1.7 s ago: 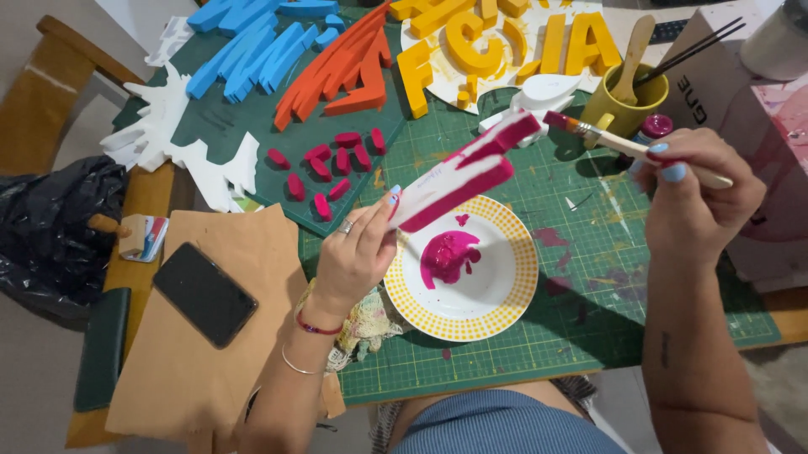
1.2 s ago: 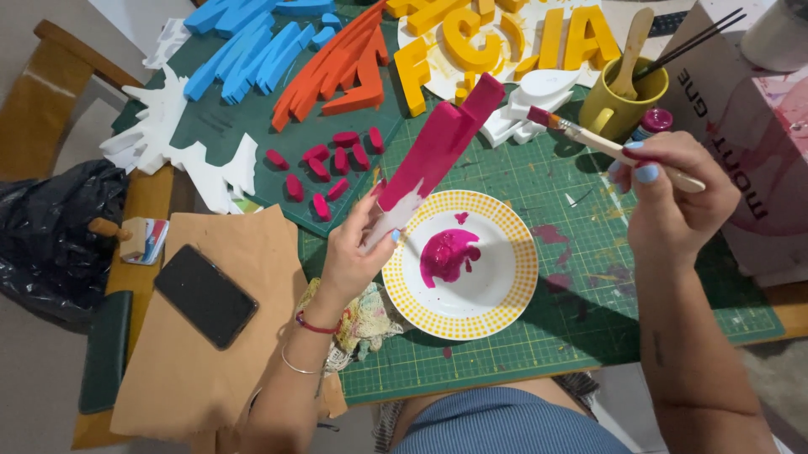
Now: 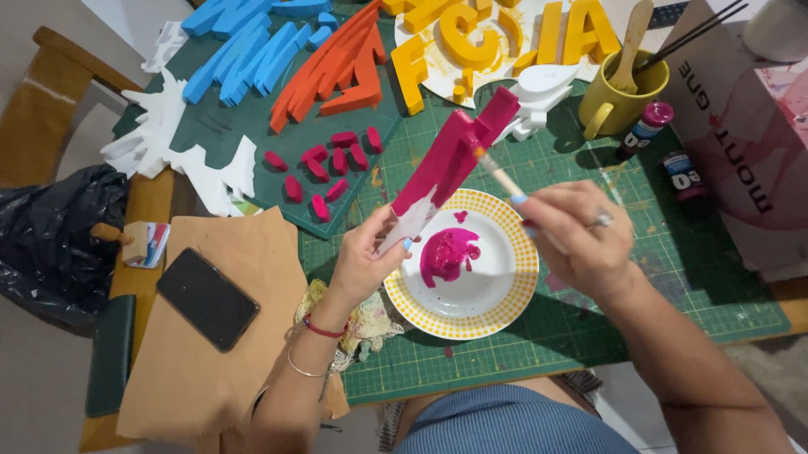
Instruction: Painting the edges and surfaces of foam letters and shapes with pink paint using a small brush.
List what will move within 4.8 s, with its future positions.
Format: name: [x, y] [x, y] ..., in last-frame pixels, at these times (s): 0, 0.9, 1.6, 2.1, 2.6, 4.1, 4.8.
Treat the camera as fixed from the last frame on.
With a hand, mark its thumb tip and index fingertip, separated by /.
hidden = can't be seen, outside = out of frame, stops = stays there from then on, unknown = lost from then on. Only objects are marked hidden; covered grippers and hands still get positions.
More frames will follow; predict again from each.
pink and white zigzag foam shape: [442, 170] [439, 169] [443, 170] [445, 173] [434, 158] [405, 160] [404, 170]
small wooden-handled paintbrush: [518, 195] [516, 207] [502, 198] [506, 189] [466, 231] [485, 231] [495, 251]
left hand: [409, 243]/[406, 202] [408, 243]/[402, 201] [412, 243]/[406, 199] [413, 246]/[408, 203] [408, 238]/[398, 194] [392, 228]/[376, 188] [388, 226]/[389, 183]
right hand: [527, 217]/[520, 206] [527, 232]/[517, 218] [505, 224]/[499, 211] [512, 216]/[507, 205] [476, 248]/[470, 243] [498, 240]/[487, 231] [495, 262]/[480, 252]

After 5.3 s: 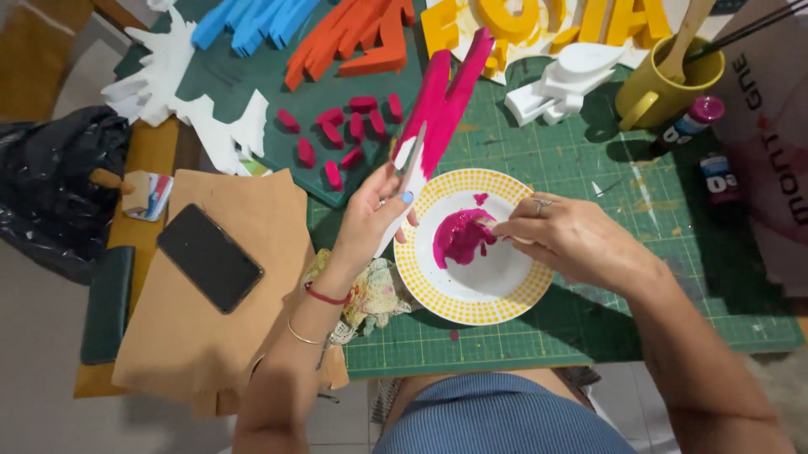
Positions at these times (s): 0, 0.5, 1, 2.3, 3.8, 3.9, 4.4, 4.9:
pink and white zigzag foam shape: [432, 126] [438, 130] [466, 145] [476, 153] [475, 159] [476, 154] [488, 163] [489, 163]
small wooden-handled paintbrush: [511, 231] [524, 221] [530, 177] [598, 143] [670, 123] [646, 141] [539, 188] [529, 202]
left hand: [410, 196]/[404, 151] [413, 201]/[410, 155] [438, 221]/[430, 171] [434, 223]/[441, 183] [423, 225]/[439, 188] [426, 222]/[438, 186] [437, 235]/[439, 183] [436, 233]/[438, 189]
right hand: [509, 246]/[503, 239] [528, 231]/[513, 218] [536, 203]/[531, 185] [621, 162]/[603, 148] [707, 121]/[680, 116] [678, 143]/[656, 138] [553, 190]/[536, 182] [541, 207]/[525, 198]

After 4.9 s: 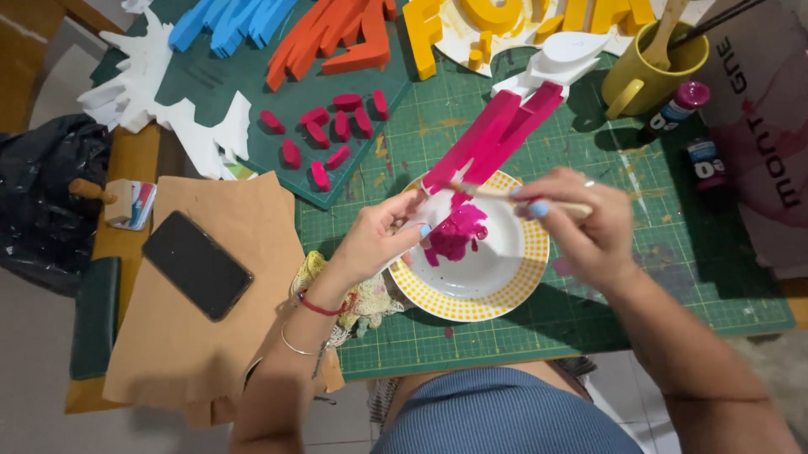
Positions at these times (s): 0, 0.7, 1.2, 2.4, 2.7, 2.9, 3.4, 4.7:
pink and white zigzag foam shape: [475, 159] [472, 160] [474, 160] [439, 132] [430, 150] [429, 153] [436, 144] [467, 168]
small wooden-handled paintbrush: [515, 198] [517, 190] [505, 197] [551, 200] [502, 235] [489, 243] [497, 242] [503, 208]
left hand: [424, 233]/[425, 187] [421, 231]/[419, 186] [427, 231]/[427, 186] [410, 212]/[408, 177] [403, 214]/[408, 178] [405, 213]/[411, 176] [417, 214]/[413, 175] [418, 231]/[419, 189]
right hand: [527, 203]/[511, 194] [536, 197]/[518, 189] [521, 204]/[502, 194] [556, 200]/[551, 204] [511, 243]/[493, 240] [489, 255]/[474, 248] [498, 251]/[493, 246] [502, 221]/[500, 210]

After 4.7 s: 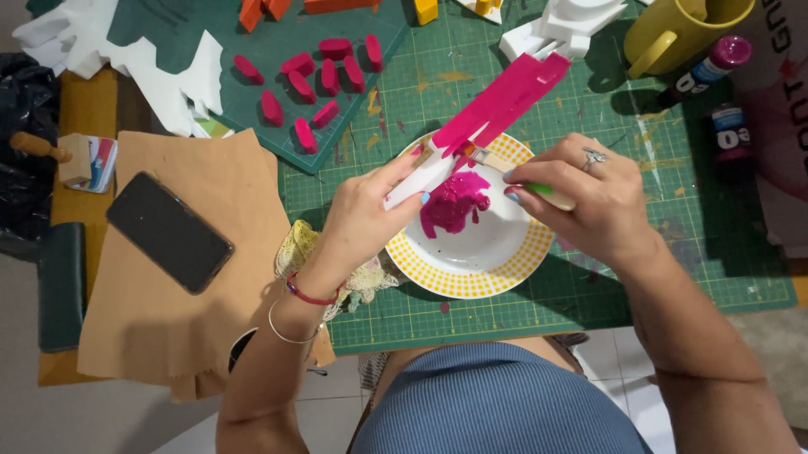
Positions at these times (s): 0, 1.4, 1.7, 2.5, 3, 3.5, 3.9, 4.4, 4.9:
pink and white zigzag foam shape: [472, 126] [472, 126] [466, 120] [461, 106] [465, 91] [465, 81] [460, 74] [473, 87] [476, 92]
small wooden-handled paintbrush: [515, 174] [511, 164] [517, 162] [529, 168] [514, 202] [541, 147] [487, 196] [526, 161] [545, 152]
left hand: [415, 197]/[417, 149] [410, 194]/[413, 147] [406, 191]/[409, 143] [417, 187]/[412, 139] [423, 178]/[421, 141] [424, 197]/[429, 136] [418, 192]/[421, 135] [425, 198]/[423, 143] [413, 196]/[424, 147]
right hand: [512, 189]/[512, 176] [499, 170]/[512, 166] [510, 176]/[520, 169] [534, 174]/[522, 167] [519, 206]/[500, 186] [554, 170]/[538, 149] [508, 206]/[485, 195] [544, 182]/[527, 164] [559, 165]/[546, 153]

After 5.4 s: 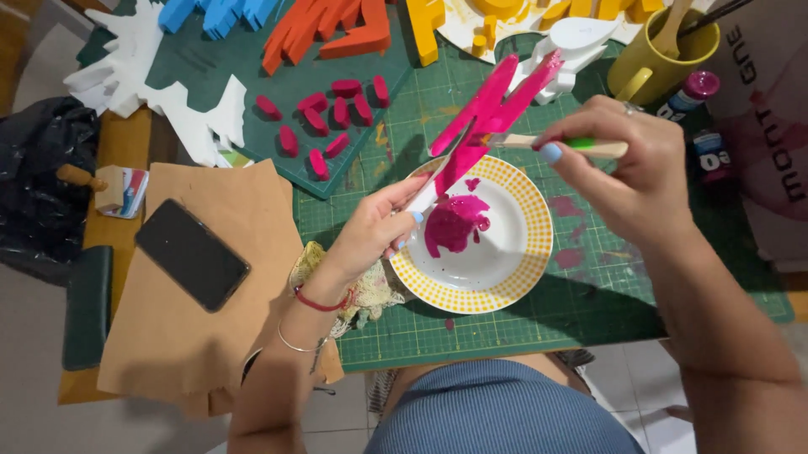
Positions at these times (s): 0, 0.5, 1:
small wooden-handled paintbrush: [549, 144] [505, 147] [503, 142]
right hand: [546, 142]/[540, 144] [498, 149]/[499, 144] [496, 148]/[497, 139]

